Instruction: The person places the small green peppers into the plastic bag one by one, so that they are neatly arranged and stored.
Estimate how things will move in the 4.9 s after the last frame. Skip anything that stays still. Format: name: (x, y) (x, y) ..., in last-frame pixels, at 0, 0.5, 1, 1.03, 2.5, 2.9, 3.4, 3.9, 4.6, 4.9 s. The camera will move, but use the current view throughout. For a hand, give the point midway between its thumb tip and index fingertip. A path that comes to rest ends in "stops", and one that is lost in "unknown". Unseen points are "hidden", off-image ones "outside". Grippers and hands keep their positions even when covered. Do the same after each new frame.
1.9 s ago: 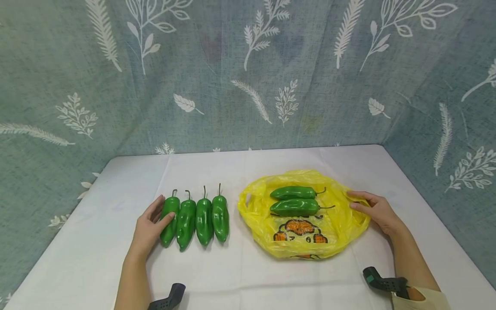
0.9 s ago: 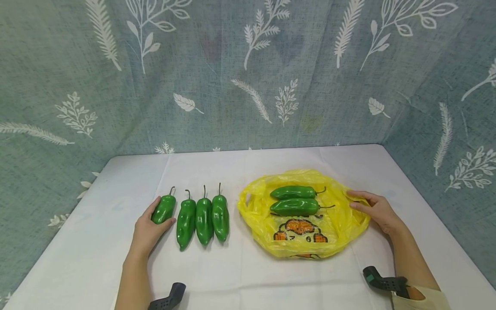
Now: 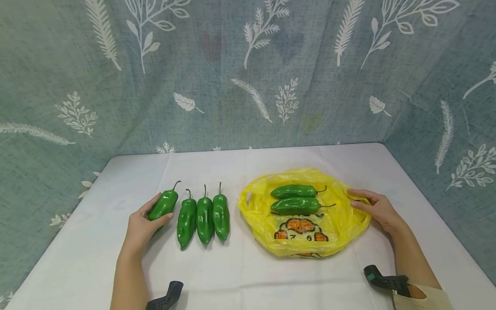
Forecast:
green pepper: (161, 210) (164, 212) (172, 210) (173, 210) (225, 199) (239, 197) (258, 196) (281, 200) (299, 208) (300, 213)
left hand: (158, 202) (162, 206) (170, 207) (171, 206) (223, 199) (237, 197) (255, 197) (278, 201) (296, 209) (296, 214)

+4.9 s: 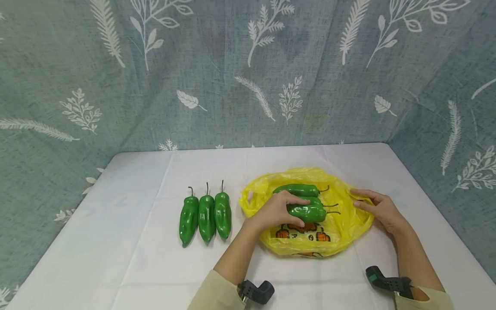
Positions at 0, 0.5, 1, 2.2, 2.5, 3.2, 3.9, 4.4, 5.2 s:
left hand: (298, 213) (295, 217) (294, 216) (290, 207) (284, 206) (271, 207) (246, 202) (227, 199) (186, 193)

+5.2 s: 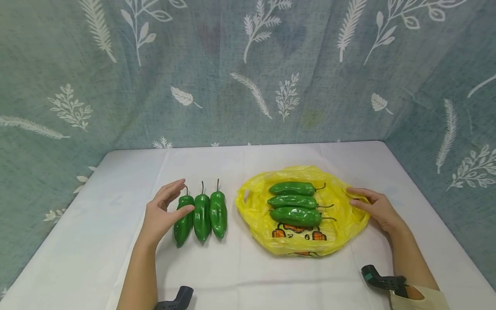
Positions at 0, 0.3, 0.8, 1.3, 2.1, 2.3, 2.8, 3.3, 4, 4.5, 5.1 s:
green pepper: (184, 220) (184, 220) (184, 220) (181, 218) (175, 211) (169, 206) (166, 201) (173, 196) (198, 198) (220, 199) (249, 197)
left hand: (181, 193) (171, 193) (175, 199) (175, 200) (170, 200) (163, 197) (162, 190) (169, 188) (196, 194) (217, 197) (245, 197)

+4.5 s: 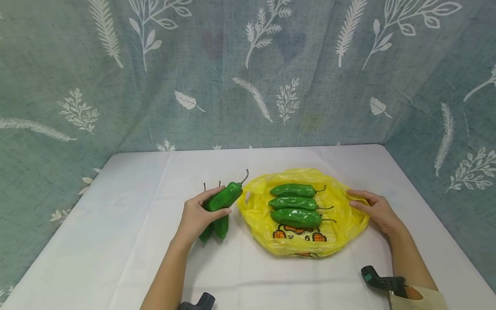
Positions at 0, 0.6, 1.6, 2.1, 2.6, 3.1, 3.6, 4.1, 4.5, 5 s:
green pepper: (222, 199) (250, 197) (293, 220) (293, 223) (296, 229) stops
left hand: (219, 198) (247, 197) (287, 217) (287, 221) (289, 229) (286, 225) (263, 205) (240, 195) (217, 191) (201, 196)

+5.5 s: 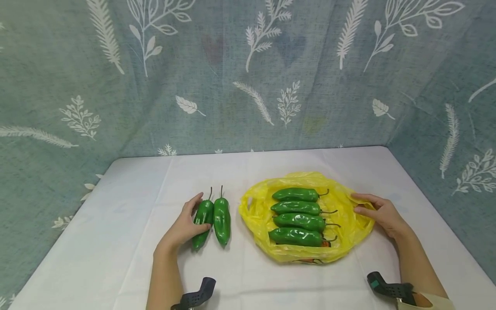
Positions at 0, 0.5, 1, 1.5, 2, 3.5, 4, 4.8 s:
green pepper: (201, 222) (198, 213) (199, 204) (211, 196) (227, 188) (297, 191) stops
left hand: (198, 208) (196, 205) (199, 197) (212, 190) (229, 184) (294, 193) (297, 194) (297, 189)

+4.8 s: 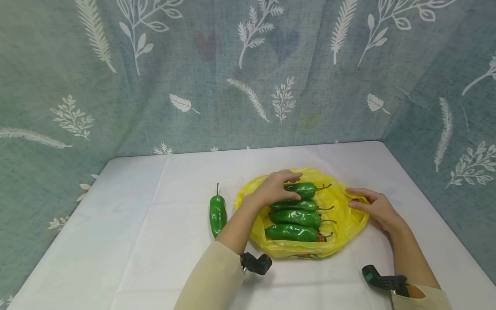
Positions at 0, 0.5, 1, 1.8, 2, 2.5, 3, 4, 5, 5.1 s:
green pepper: (218, 216) (218, 216) (218, 216) (218, 216) (218, 216) (218, 216) (218, 216) (213, 211) (229, 194) (231, 192)
left hand: (292, 186) (281, 181) (264, 180) (225, 186) (217, 189) (211, 197) (214, 201) (209, 200) (228, 188) (232, 186)

